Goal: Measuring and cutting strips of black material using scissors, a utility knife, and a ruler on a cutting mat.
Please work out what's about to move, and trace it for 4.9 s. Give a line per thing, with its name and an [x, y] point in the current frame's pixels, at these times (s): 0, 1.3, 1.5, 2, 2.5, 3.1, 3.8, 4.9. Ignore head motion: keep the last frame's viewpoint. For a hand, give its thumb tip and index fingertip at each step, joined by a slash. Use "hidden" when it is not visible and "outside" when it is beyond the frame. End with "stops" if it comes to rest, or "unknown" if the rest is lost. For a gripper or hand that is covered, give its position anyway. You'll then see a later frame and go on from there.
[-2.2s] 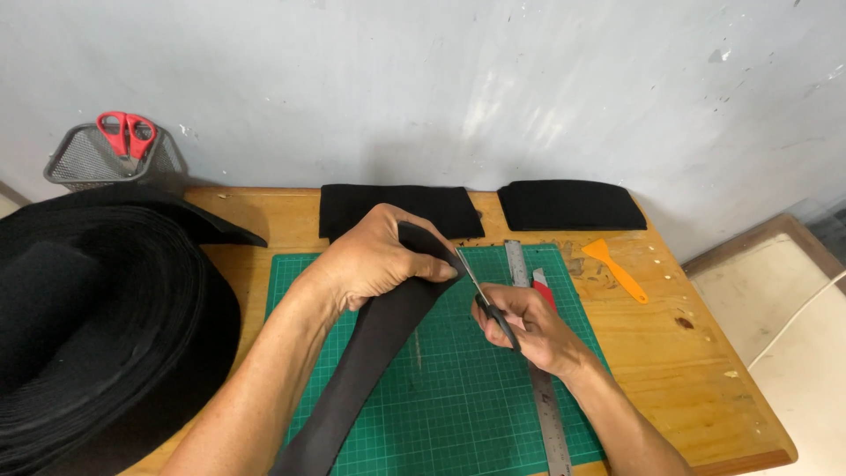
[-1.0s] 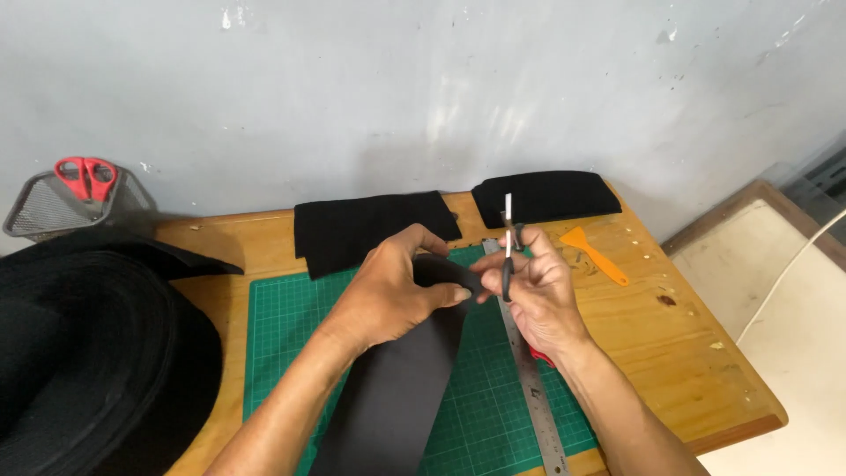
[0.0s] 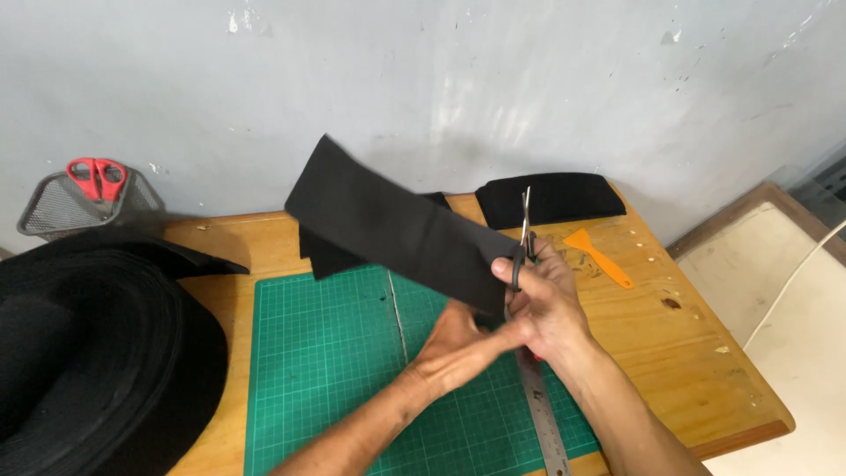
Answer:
black-handled scissors: [524, 241] [479, 279] stops
smooth dark strip of material: [403, 234] [344, 232] [346, 229] [354, 229] [348, 221] [352, 216] [348, 204] [363, 184]
left hand: [536, 320]/[521, 267] [459, 238]/[434, 238] [467, 247]/[441, 248] [473, 249]/[448, 255] [464, 243]/[443, 253] [467, 244]/[443, 248] [470, 247]/[444, 246] [465, 246]/[444, 235]
right hand: [496, 263]/[517, 249] [461, 289]/[465, 309] [457, 289]/[465, 314] [460, 288]/[464, 317] [468, 294]/[466, 317] [463, 296]/[463, 317] stops

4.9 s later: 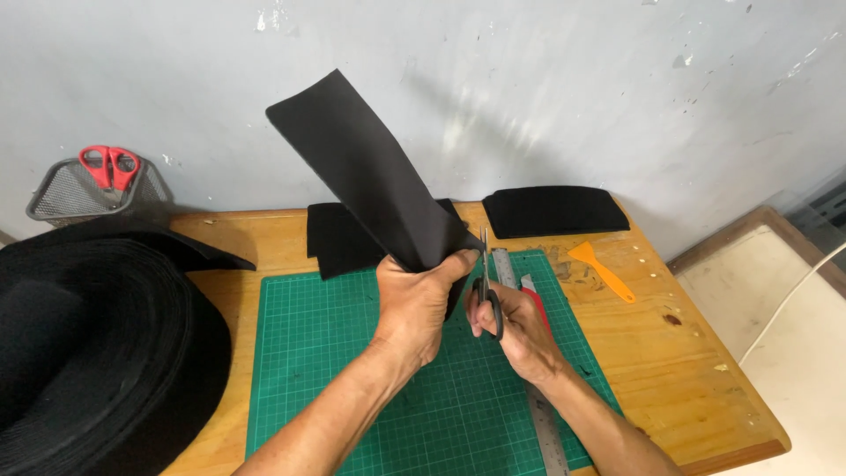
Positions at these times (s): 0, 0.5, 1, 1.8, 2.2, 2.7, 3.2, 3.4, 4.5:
black-handled scissors: [486, 286] [485, 286] [484, 287] [481, 289] [480, 290] [482, 291] [481, 290] [480, 289] [596, 240]
smooth dark strip of material: [378, 188] [382, 184] [385, 176] [395, 163] [396, 161] [403, 167] [402, 172] [401, 170] [379, 222]
left hand: [476, 254]/[456, 243] [481, 257]/[458, 240] [479, 253]/[456, 234] [474, 251]/[451, 237] [475, 253]/[449, 233] [477, 259]/[452, 238] [478, 260]/[451, 242] [476, 256]/[454, 240] [490, 263]/[464, 242]
right hand: [471, 298]/[467, 328] [470, 301]/[466, 324] [470, 299]/[471, 329] [471, 305]/[478, 335] [470, 307]/[479, 336] [474, 308]/[483, 337] [469, 308]/[480, 337] [467, 308]/[478, 335] [566, 244]/[562, 243]

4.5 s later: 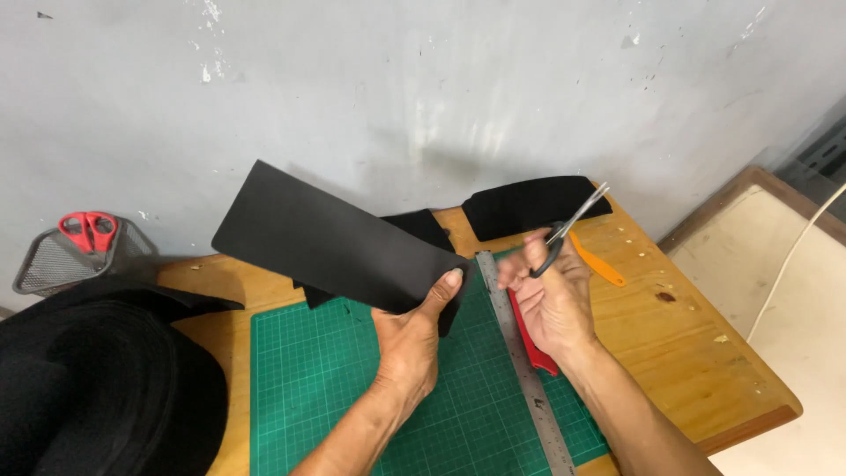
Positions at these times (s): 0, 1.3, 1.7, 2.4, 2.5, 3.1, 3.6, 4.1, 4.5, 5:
black-handled scissors: [560, 234] [510, 255] [495, 267] [480, 273] [478, 274] [463, 293] [467, 302] stops
smooth dark strip of material: [344, 249] [406, 271] [376, 274] [445, 353] [445, 356] [437, 347] [446, 356] stops
left hand: [458, 274]/[432, 255] [437, 256]/[420, 255] [377, 221]/[362, 224] [455, 273]/[443, 275] [465, 276]/[454, 268] [438, 257]/[430, 262] [441, 262]/[432, 261] stops
right hand: [531, 243]/[529, 241] [481, 278]/[503, 252] [475, 290]/[482, 277] [458, 304]/[474, 285] [457, 305]/[475, 286] [455, 309]/[457, 331] [449, 310]/[445, 323] [451, 311]/[441, 318] [451, 311]/[439, 321] [455, 316]/[455, 330]

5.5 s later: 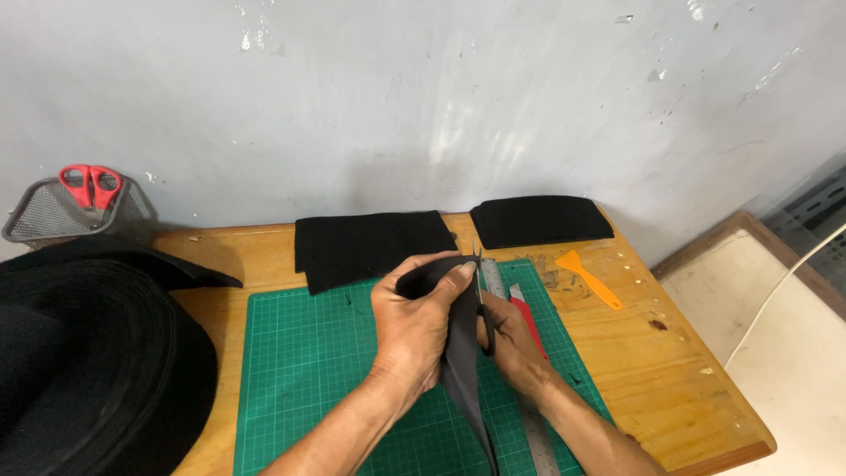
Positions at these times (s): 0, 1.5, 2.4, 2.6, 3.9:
smooth dark strip of material: [460, 357] [446, 361] [422, 361] [411, 360] [385, 359]
left hand: [470, 264]/[462, 258] [470, 267]/[464, 262] [463, 269]/[460, 256] [461, 272]/[461, 256] [453, 275]/[454, 256]
right hand: [468, 314]/[460, 330] [479, 323]/[461, 330] [463, 318]/[471, 343] [462, 321]/[476, 346] [459, 331]/[477, 350]

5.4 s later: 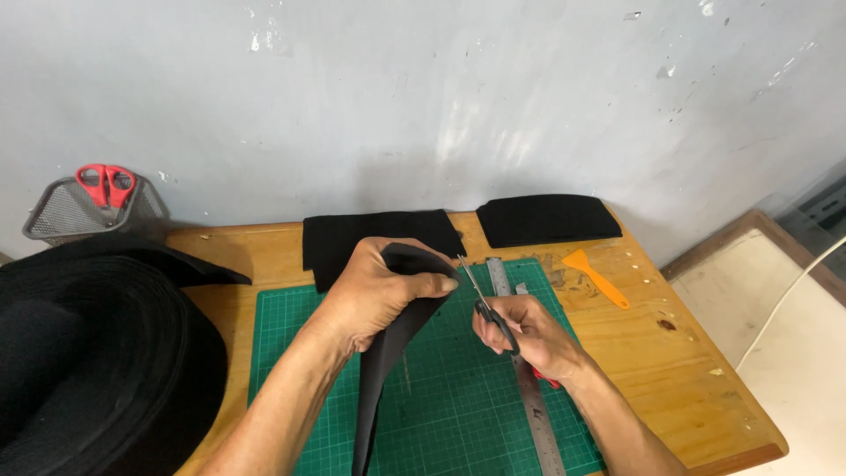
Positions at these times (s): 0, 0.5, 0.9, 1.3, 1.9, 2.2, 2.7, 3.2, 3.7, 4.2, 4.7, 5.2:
black-handled scissors: [486, 308] [499, 294] [497, 301] [495, 302] [492, 301] [490, 301] [489, 301] [508, 298] [493, 300] stops
smooth dark strip of material: [378, 356] [434, 347] [448, 348] [444, 346] [437, 347] [433, 348] [416, 347] [420, 346] [416, 352] [413, 356] stops
left hand: [459, 281]/[455, 265] [481, 270]/[475, 245] [491, 267]/[477, 246] [485, 266]/[474, 246] [477, 262]/[467, 245] [473, 264]/[464, 244] [469, 267]/[463, 249] [472, 259]/[465, 252] [475, 270]/[469, 252] [468, 270]/[462, 253] stops
right hand: [474, 328]/[489, 346] [493, 305]/[489, 337] [486, 318]/[494, 339] [482, 318]/[493, 340] [475, 317]/[494, 340] [473, 317]/[492, 339] [477, 317]/[495, 342] [492, 320]/[500, 331] [482, 323]/[495, 341] [477, 327]/[492, 344] [473, 323]/[494, 343] [469, 324]/[494, 344]

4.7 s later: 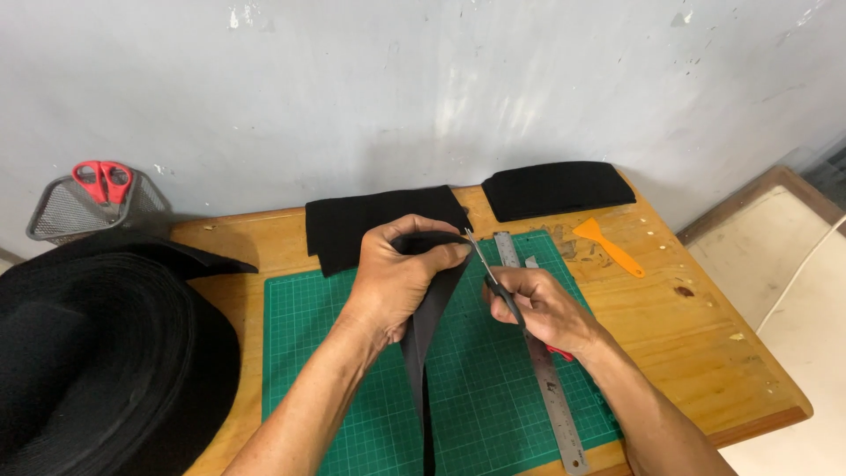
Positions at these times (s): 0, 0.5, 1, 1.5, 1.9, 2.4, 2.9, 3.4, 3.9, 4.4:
smooth dark strip of material: [418, 340] [418, 341] [418, 337] [415, 339] [412, 338] [403, 336] [394, 337] [398, 338] [396, 335] [406, 325]
left hand: [470, 250]/[463, 231] [467, 250]/[463, 232] [469, 245]/[459, 228] [464, 246]/[457, 229] [464, 248]/[457, 231] [461, 254]/[455, 232] [458, 259]/[453, 238] [457, 254]/[451, 233] [456, 255]/[449, 234] [451, 229]/[441, 212]
right hand: [480, 303]/[503, 322] [476, 304]/[502, 322] [483, 298]/[505, 323] [476, 299]/[503, 321] [477, 305]/[505, 323] [478, 306]/[506, 324] [479, 309]/[505, 325] [476, 306]/[502, 326] [474, 305]/[504, 326] [484, 285]/[496, 312]

